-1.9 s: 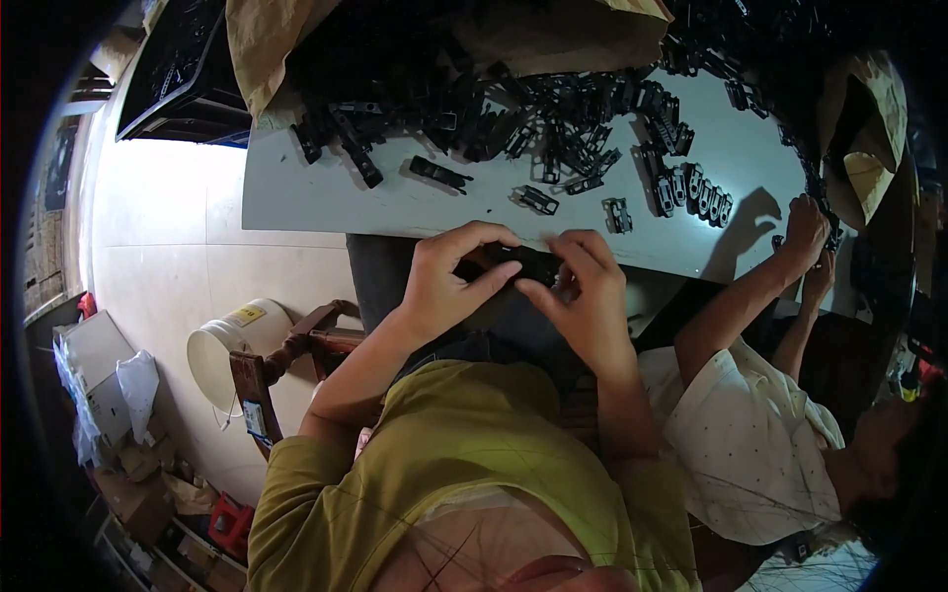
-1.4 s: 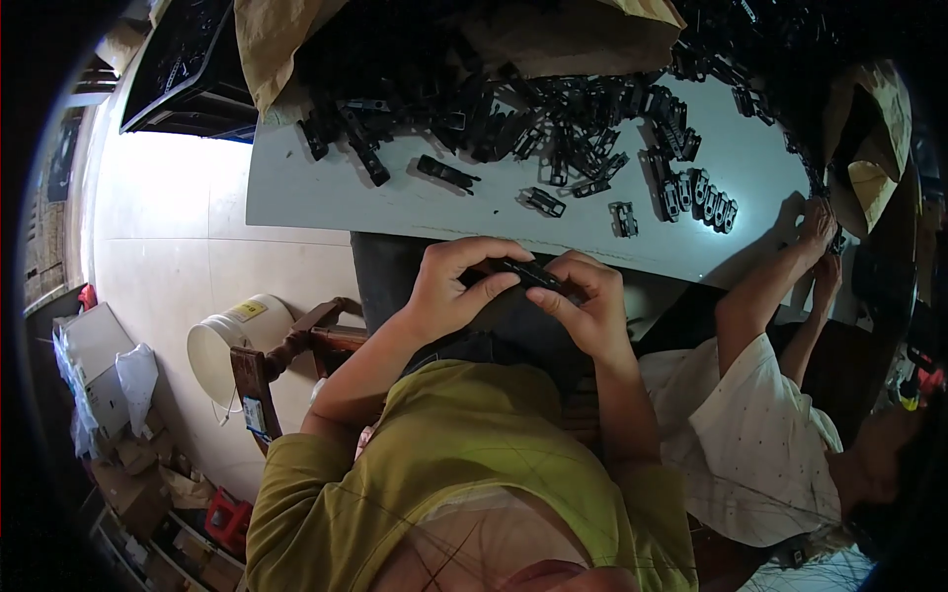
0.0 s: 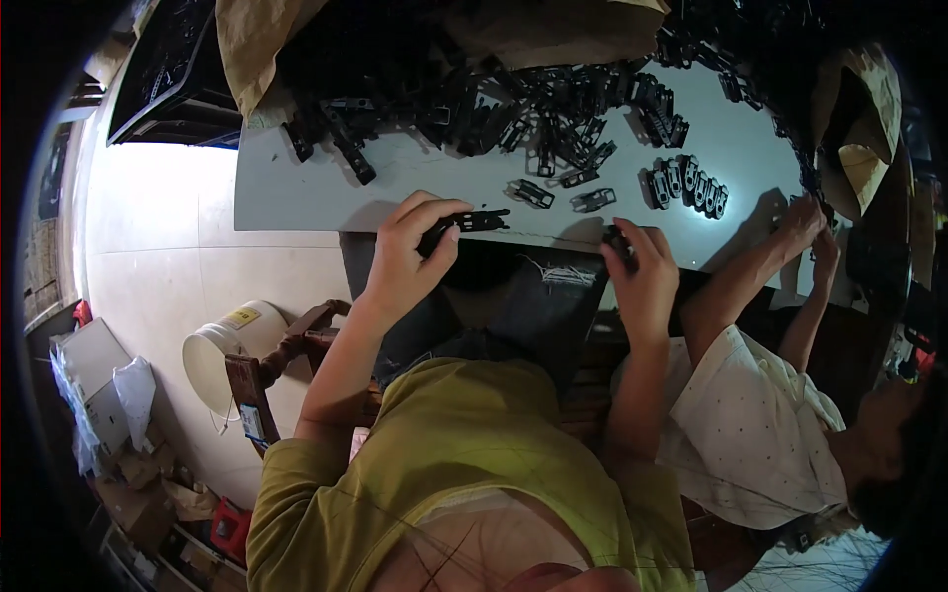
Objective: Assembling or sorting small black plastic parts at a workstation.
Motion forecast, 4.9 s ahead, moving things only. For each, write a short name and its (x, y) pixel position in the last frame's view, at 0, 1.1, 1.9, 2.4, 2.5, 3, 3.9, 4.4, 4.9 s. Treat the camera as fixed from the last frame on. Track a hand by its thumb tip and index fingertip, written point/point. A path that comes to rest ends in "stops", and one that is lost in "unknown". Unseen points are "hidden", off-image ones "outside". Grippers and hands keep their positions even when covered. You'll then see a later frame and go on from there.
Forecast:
long black plastic part: (465, 223) (501, 247) (491, 276) (479, 267) (476, 272) hidden hidden hidden hidden
small black plastic clip: (619, 244) hidden (522, 283) (515, 271) (512, 277) hidden hidden hidden hidden
small black plastic clip: (530, 194) (530, 194) (530, 194) (530, 194) (530, 194) (530, 194) (530, 194) (535, 194) (503, 225)
long black plastic part: hidden hidden hidden hidden hidden hidden (482, 208) (473, 226) (466, 225)
small black plastic clip: hidden hidden hidden hidden hidden (678, 128) (600, 215) hidden hidden
left hand: (451, 228)/(466, 207) (509, 255)/(519, 219) (502, 275)/(511, 264) (480, 259)/(493, 255) (480, 265)/(493, 266) (504, 150)/(496, 134) (482, 226)/(474, 196) (476, 240)/(473, 213) (477, 237)/(478, 207)
right hand: (615, 246)/(627, 222) (527, 267)/(524, 236) (534, 282)/(540, 266) (511, 290)/(512, 272) (512, 295)/(509, 278) (697, 139)/(682, 115) (625, 224)/(617, 200) (552, 210)/(554, 179) (519, 238)/(516, 207)

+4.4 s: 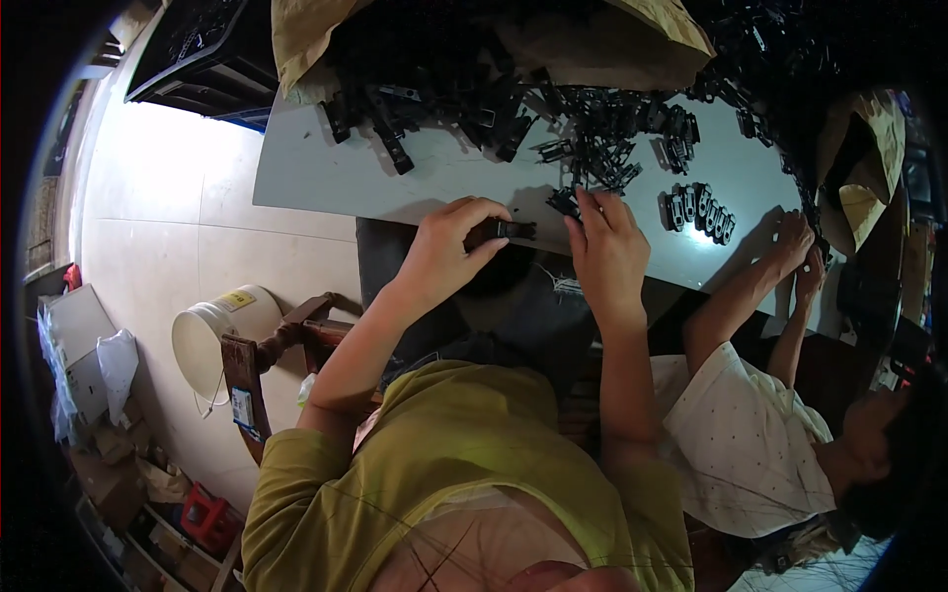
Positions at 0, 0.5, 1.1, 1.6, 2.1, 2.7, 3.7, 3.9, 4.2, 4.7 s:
small black plastic clip: (566, 204) (534, 231) (536, 243) hidden hidden hidden hidden hidden hidden hidden
long black plastic part: hidden hidden hidden hidden (496, 186) (495, 219) (498, 213) (502, 208) (490, 217) (490, 224)
small black plastic clip: hidden hidden hidden (552, 209) (552, 209) (552, 209) (557, 216) (555, 220) (550, 222) (549, 232)
left hand: (502, 243)/(503, 216) (502, 240)/(507, 211) (509, 225)/(518, 213) (513, 168)/(509, 149) (500, 191)/(498, 179) (493, 217)/(497, 208) (498, 209)/(501, 202) (501, 205)/(502, 198) (489, 213)/(490, 207) (487, 219)/(490, 212)
right hand: (575, 222)/(581, 193) (543, 245)/(543, 215) (528, 256)/(541, 249) (640, 172)/(653, 173) (661, 230)/(665, 213) (635, 221)/(654, 216) (553, 218)/(565, 198) (552, 224)/(562, 203) (549, 230)/(562, 203) (544, 235)/(552, 207)

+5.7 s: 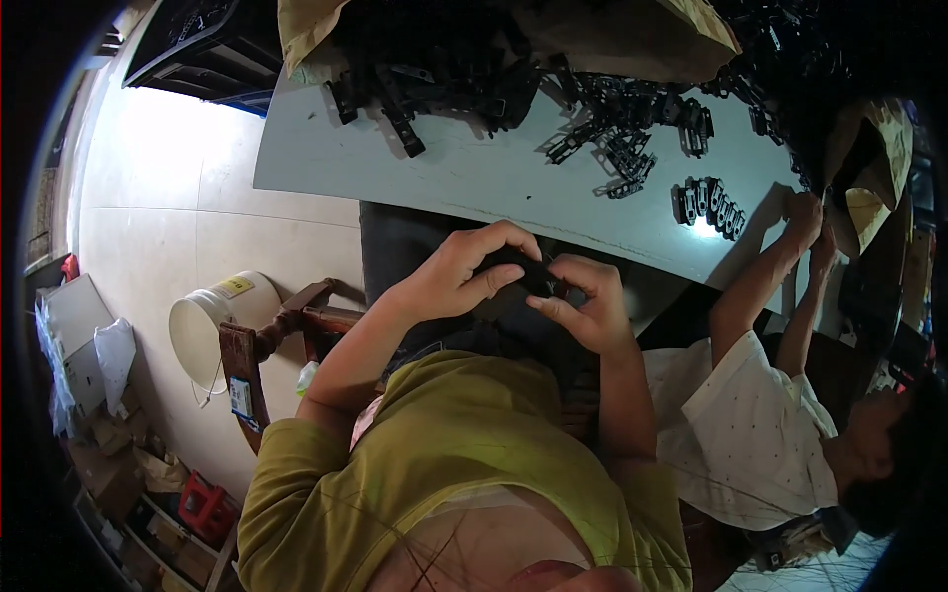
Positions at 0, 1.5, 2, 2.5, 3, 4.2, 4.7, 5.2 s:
long black plastic part: hidden (475, 188) (491, 195) (491, 191) (489, 198) (483, 211) (493, 239) (487, 241)
small black plastic clip: hidden (706, 143) (650, 195) (568, 182) (558, 200) (519, 213) (524, 253) (520, 255)
left hand: (519, 275)/(530, 252) (473, 199)/(472, 169) (482, 206)/(481, 179) (482, 205)/(481, 180) (474, 208)/(473, 180) (491, 221)/(493, 195) (505, 247)/(502, 226) (498, 251)/(497, 232)
right hand: (535, 304)/(542, 280) (704, 156)/(710, 139) (651, 223)/(643, 196) (577, 198)/(575, 169) (619, 209)/(615, 183) (523, 226)/(521, 195) (522, 264)/(536, 243) (511, 276)/(524, 265)

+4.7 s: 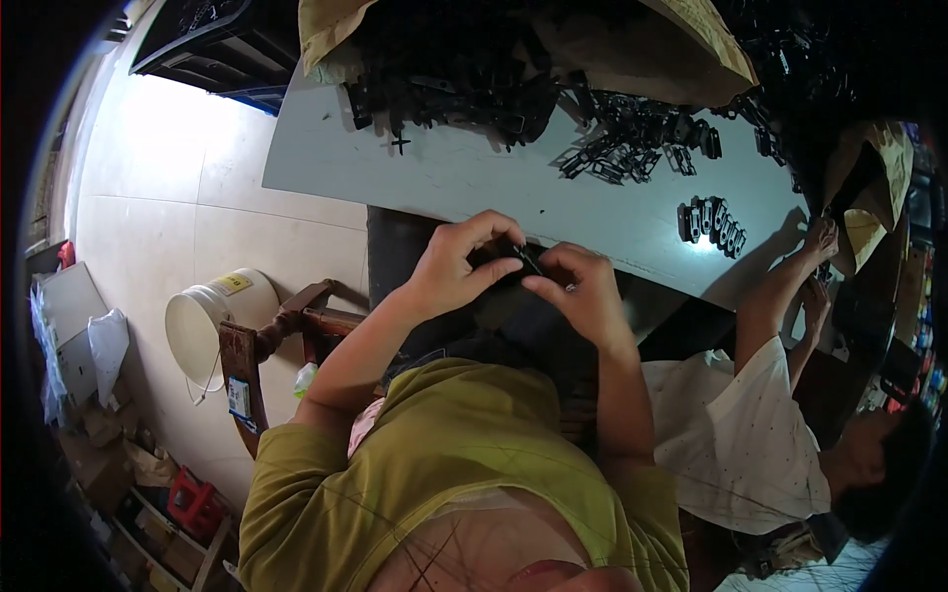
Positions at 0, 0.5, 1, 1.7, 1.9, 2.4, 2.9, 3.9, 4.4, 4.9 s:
long black plastic part: hidden hidden hidden (499, 176) (504, 200) (512, 209) (514, 213) (516, 209) (470, 178) hidden
small black plastic clip: hidden hidden hidden hidden (716, 139) (638, 219) hidden hidden hidden hidden
small black plastic clip: hidden hidden hidden hidden hidden hidden hidden hidden (576, 166) (590, 204)
left hand: (516, 258)/(514, 237) (510, 262)/(509, 243) (509, 252)/(514, 232) (503, 188)/(502, 160) (510, 211)/(511, 184) (509, 219)/(519, 197) (514, 224)/(523, 200) (524, 218)/(536, 188) (488, 161)/(495, 151) (480, 149)/(497, 131)
right hand: (531, 275)/(545, 255) (521, 287)/(533, 277) (559, 238)/(567, 222) (689, 165)/(696, 154) (715, 145)/(727, 132) (653, 222)/(658, 222) (590, 212)/(600, 186) (543, 233)/(545, 201) (568, 188)/(565, 171) (584, 207)/(588, 200)

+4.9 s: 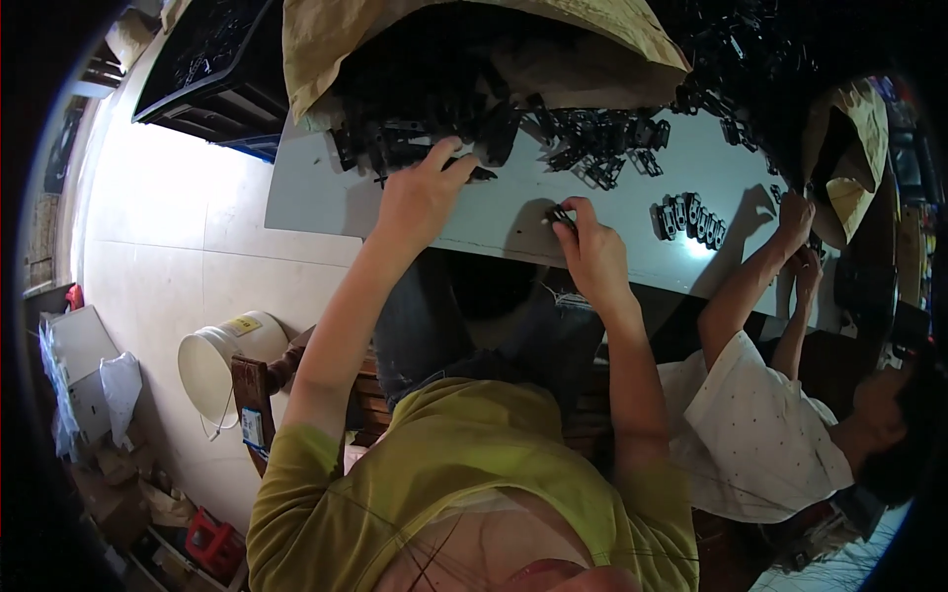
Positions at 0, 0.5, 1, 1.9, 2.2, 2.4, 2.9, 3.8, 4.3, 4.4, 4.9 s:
long black plastic part: (467, 172) (505, 222) (503, 227) (503, 228) (503, 230) (500, 228) (501, 225) (500, 222) (503, 233) (502, 231) (490, 227)
small black plastic clip: (558, 216) (560, 217) (560, 217) (560, 217) (566, 224) (563, 234) (568, 237) (536, 233) hidden hidden hidden
small black plastic clip: hidden (669, 137) (620, 224) (618, 226) (621, 223) (605, 221) hidden hidden hidden hidden hidden
left hand: (458, 180)/(471, 161) (504, 226)/(510, 207) (505, 228)/(508, 215) (510, 231)/(508, 219) (508, 230)/(506, 219) (508, 229)/(506, 219) (506, 222)/(508, 215) (506, 216)/(510, 208) (504, 223)/(512, 204) (507, 226)/(516, 206) (512, 211)/(511, 207)
right hand: (560, 222)/(563, 216) (667, 133)/(677, 131) (624, 219)/(635, 219) (602, 219)/(623, 203) (571, 231)/(575, 215) (582, 230)/(589, 212) (569, 245)/(574, 222) (533, 241)/(536, 214) (518, 253)/(520, 221) (515, 251)/(521, 223) (573, 218)/(571, 215)

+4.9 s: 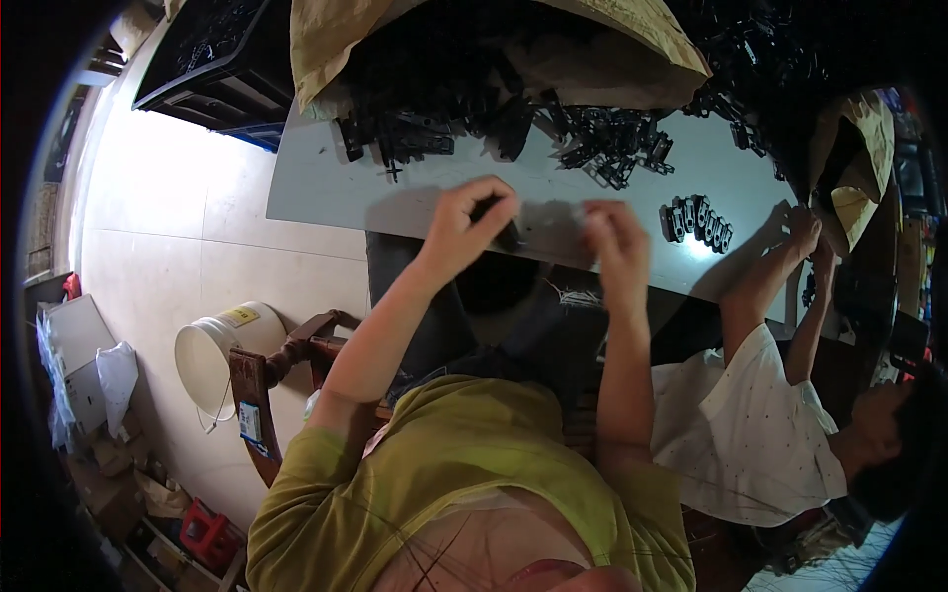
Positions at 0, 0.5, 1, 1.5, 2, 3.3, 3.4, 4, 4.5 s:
long black plastic part: hidden hidden (519, 153) (524, 179) (512, 191) (530, 272) (530, 278) hidden hidden
small black plastic clip: hidden hidden (653, 164) (640, 184) (602, 207) (594, 209) stops
left hand: (522, 207)/(521, 202) (524, 156)/(510, 136) (501, 178)/(507, 157) (510, 198)/(510, 173) (507, 214)/(500, 182) (544, 285)/(556, 253) (546, 297)/(557, 265) (530, 155)/(537, 126) (513, 208)/(519, 175)
right hand: (583, 216)/(580, 213) (591, 206)/(599, 200) (653, 178)/(661, 163) (641, 194)/(646, 184) (624, 204)/(621, 197) (555, 295)/(572, 275) (555, 306)/(569, 294) (663, 173)/(667, 146) (622, 225)/(623, 200)

